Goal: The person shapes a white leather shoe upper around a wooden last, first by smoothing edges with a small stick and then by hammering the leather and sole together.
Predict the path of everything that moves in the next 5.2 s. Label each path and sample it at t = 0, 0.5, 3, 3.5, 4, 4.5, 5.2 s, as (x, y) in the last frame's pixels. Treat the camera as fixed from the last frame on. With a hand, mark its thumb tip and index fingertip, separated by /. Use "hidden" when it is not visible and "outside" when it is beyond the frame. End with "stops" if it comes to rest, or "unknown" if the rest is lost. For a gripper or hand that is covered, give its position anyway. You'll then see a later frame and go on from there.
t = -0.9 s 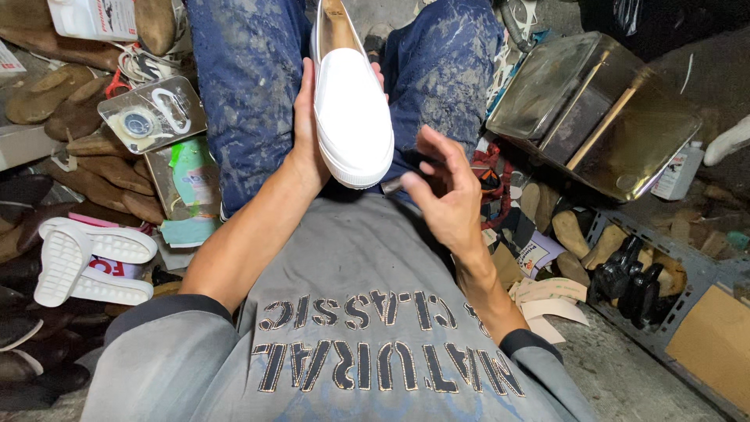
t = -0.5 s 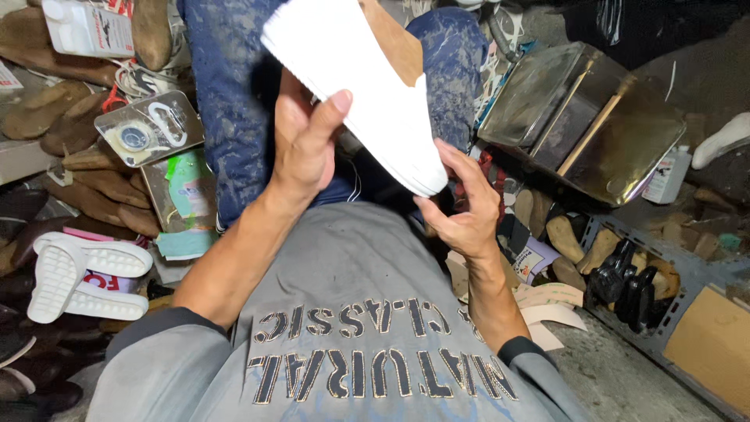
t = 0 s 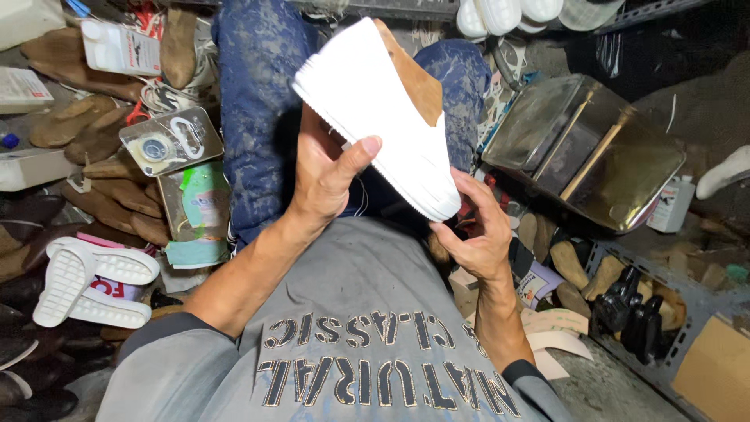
white slip-on shoe with sole on a wooden last: (381, 117) (420, 151) (479, 140) (467, 138) (467, 138) (467, 138) outside
left hand: (376, 145)/(339, 86) (424, 212)/(378, 117) unknown
right hand: (431, 226)/(458, 185) (421, 266)/(438, 177) (478, 221)/(517, 144) (588, 203)/(588, 150) unknown

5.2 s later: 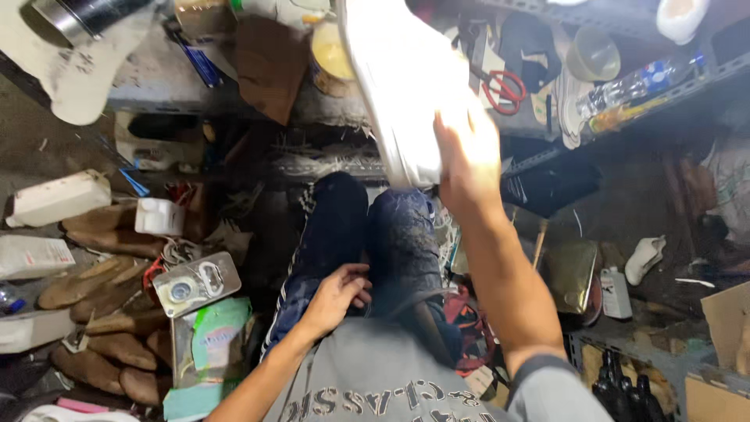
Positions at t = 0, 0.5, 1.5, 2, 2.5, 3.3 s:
white rubber sole: hidden hidden outside outside (245, 310) (584, 256)
left hand: (361, 285)/(367, 274) (333, 284)/(337, 268) outside (104, 371)/(127, 352) (200, 379)/(186, 358) (381, 250)/(359, 217)

